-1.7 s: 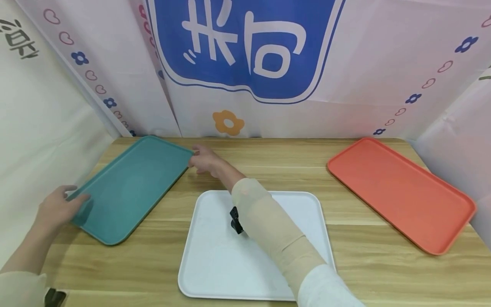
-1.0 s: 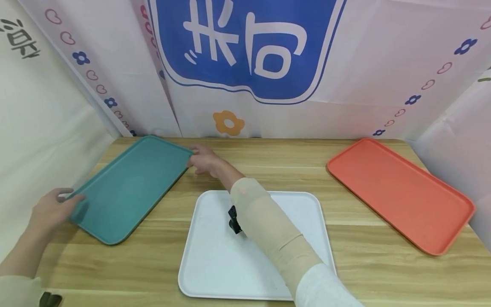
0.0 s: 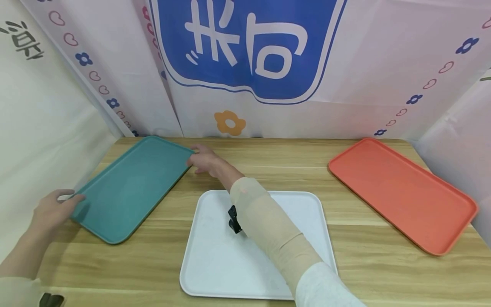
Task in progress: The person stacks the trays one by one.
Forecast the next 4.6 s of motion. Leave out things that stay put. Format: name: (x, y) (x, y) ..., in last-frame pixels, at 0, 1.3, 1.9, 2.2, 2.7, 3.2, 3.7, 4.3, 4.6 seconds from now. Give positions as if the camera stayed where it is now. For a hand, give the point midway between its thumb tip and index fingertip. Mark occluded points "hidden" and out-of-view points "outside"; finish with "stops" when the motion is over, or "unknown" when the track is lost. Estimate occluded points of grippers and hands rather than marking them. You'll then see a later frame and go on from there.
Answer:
teal tray: (133, 187) (135, 188) (138, 187) (137, 189) (141, 189) (144, 189) (149, 187) (157, 185) (159, 185)
left hand: (67, 194) (69, 192) (70, 189) (68, 189) (71, 188) (74, 185) (77, 181) (90, 179) (90, 180)
right hand: (183, 155) (184, 153) (189, 151) (193, 153) (196, 157) (202, 155) (211, 157) (220, 159) (223, 159)

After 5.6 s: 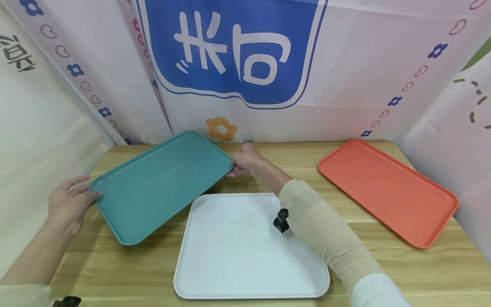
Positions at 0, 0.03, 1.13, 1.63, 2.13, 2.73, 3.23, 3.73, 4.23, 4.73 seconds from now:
teal tray: (160, 186) (160, 186) (174, 194) (182, 200) (194, 200) (204, 197) (213, 196) (222, 199) (229, 201) (236, 201)
left hand: (93, 183) (93, 183) (109, 185) (112, 184) (128, 179) (137, 179) (143, 181) (153, 179) (161, 178) (169, 177)
right hand: (225, 164) (225, 165) (224, 164) (228, 160) (239, 162) (249, 161) (259, 162) (269, 166) (277, 171) (283, 175)

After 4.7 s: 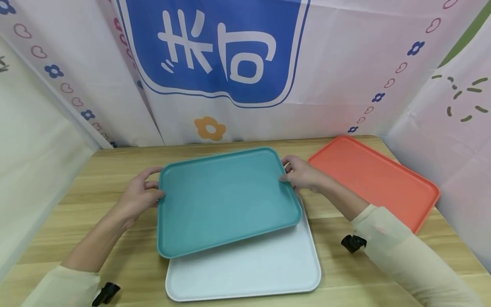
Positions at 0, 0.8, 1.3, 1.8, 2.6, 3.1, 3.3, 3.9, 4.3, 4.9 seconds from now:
teal tray: (226, 201) (232, 207) (234, 209) (236, 215) (240, 222) (240, 224) (240, 224) (240, 225) (241, 228) (241, 230)
left hand: (157, 179) (164, 181) (167, 183) (169, 186) (173, 193) (174, 197) stops
right hand: (272, 173) (282, 178) (284, 182) (287, 183) (289, 191) (289, 198) (289, 197) (290, 198) (292, 203) (292, 205)

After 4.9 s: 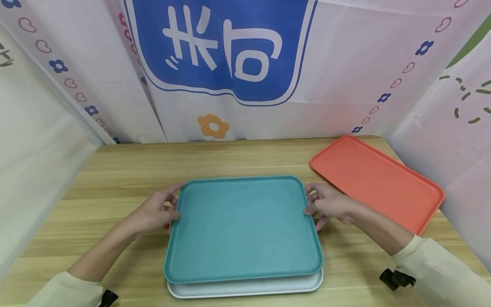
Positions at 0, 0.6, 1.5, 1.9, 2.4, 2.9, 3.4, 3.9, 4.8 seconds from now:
teal tray: (243, 229) (244, 231) (244, 233) (246, 236) stops
left hand: (177, 198) (177, 199) (179, 203) (181, 204) (182, 206) (181, 207) (182, 207) (182, 204) (182, 203)

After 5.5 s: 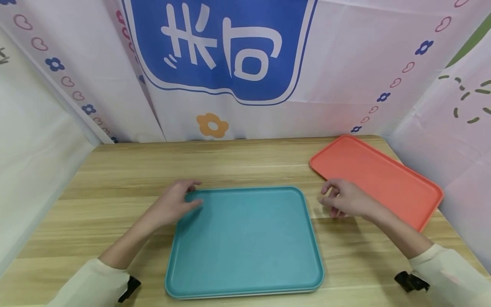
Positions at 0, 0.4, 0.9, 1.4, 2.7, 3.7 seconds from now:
left hand: (196, 191) (211, 189) (235, 197) (258, 197) (316, 202) (331, 200)
right hand: (313, 198) (322, 187) (329, 183) (337, 175) (358, 162) (375, 154)

